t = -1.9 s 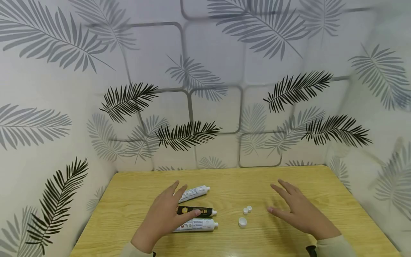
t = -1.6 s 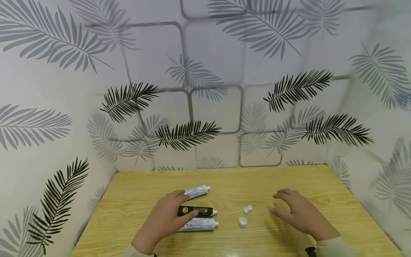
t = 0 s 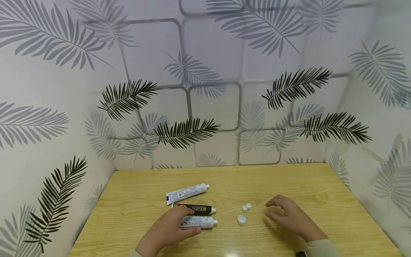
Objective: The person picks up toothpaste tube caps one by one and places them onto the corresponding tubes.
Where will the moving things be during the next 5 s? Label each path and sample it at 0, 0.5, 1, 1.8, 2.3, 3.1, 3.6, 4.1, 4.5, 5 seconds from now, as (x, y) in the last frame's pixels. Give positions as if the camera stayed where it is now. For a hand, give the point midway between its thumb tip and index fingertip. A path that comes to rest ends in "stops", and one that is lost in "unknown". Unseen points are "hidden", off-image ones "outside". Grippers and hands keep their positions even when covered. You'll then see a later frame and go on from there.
white toothpaste tube: (193, 222) (193, 222) (193, 222) (194, 222) (194, 222) (195, 224) (196, 223) (204, 217) (209, 210) (212, 209)
left hand: (199, 214) (199, 214) (198, 214) (197, 216) (196, 216) (197, 218) (199, 217) (207, 212) (214, 205) (217, 204)
right hand: (261, 202) (257, 201) (252, 201) (247, 202) (244, 201) (247, 202) (248, 202) (244, 200) (240, 198) (240, 198)

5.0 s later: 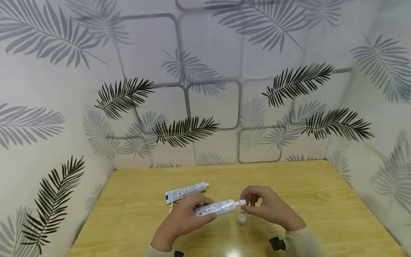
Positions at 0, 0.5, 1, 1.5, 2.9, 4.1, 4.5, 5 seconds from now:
small white toothpaste cap: (243, 203) (242, 205) (239, 207) (239, 210) (239, 209) stops
right hand: (239, 198) (238, 202) (235, 204) (235, 206) (234, 203) stops

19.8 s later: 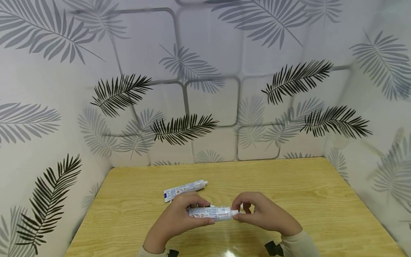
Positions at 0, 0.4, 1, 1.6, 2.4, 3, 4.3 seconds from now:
white toothpaste tube: (206, 213) (206, 213) (206, 212) (204, 212) (200, 219) (199, 225) (199, 226)
small white toothpaste cap: (235, 213) (235, 212) (234, 210) (232, 211) (226, 220) (225, 228) (225, 225)
left hand: (213, 207) (213, 208) (213, 207) (211, 208) (207, 213) (206, 218) (200, 201)
right hand: (231, 208) (232, 207) (231, 206) (231, 197) (233, 189) (237, 193) (239, 201)

